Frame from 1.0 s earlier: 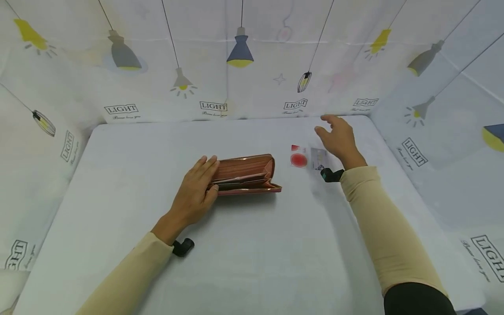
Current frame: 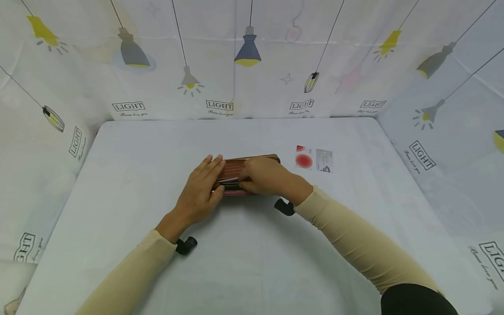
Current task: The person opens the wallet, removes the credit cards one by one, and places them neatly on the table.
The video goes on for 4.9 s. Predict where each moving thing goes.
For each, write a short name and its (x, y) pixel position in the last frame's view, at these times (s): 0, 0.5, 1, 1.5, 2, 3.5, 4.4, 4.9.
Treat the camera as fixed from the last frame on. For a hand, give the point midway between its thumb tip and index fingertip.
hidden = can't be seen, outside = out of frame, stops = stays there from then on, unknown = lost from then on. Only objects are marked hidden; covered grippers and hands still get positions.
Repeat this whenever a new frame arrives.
blue VIP card: hidden (233, 178) (289, 146) (310, 179) (312, 184) hidden (311, 186) (311, 186)
dark red VIP card: hidden hidden hidden hidden hidden hidden (275, 165) (333, 167)
right hand: (249, 185) (245, 172) (303, 135) (319, 165) (311, 167) (270, 183) (286, 153) (337, 152)

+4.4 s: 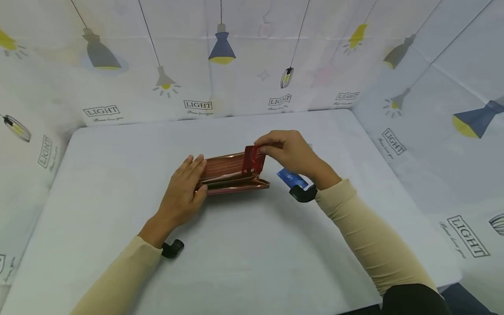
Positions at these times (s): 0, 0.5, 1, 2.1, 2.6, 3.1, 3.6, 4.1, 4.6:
dark red VIP card: (254, 160) (312, 159) (316, 175) (315, 177) (316, 187) (316, 187) (314, 178) stops
right hand: (264, 149) (315, 144) (315, 160) (317, 158) (300, 175) (306, 173) (314, 171) (297, 155) (241, 192)

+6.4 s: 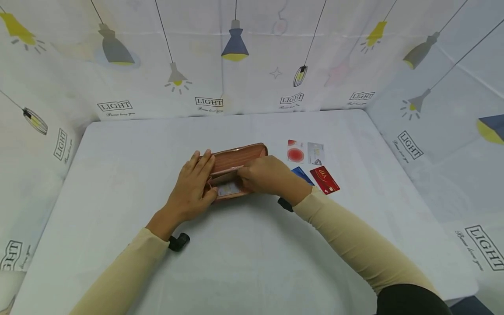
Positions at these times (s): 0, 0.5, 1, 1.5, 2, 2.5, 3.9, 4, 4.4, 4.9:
red card with black stripe: hidden (278, 159) (320, 209) (318, 217) (313, 225) stops
gray card with black stripe: (228, 189) (228, 189) (228, 189) (228, 189) (228, 189) (228, 189) (225, 189) (226, 189) (226, 180) (302, 160)
right hand: (253, 178) (285, 151) (321, 190) (321, 199) (321, 198) (283, 178) (236, 190) (236, 190) (241, 175) (319, 150)

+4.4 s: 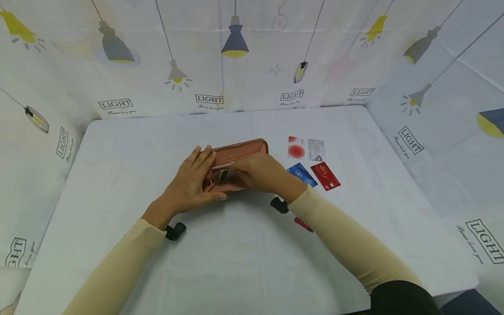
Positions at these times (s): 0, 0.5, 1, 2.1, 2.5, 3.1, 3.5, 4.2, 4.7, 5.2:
gray card with black stripe: (227, 177) (303, 156) (346, 203) (342, 219) (342, 219) hidden hidden hidden hidden hidden
right hand: (241, 172) (319, 147) (360, 192) (357, 166) (312, 147) (263, 166) (263, 163) (265, 160) (266, 155) (267, 149)

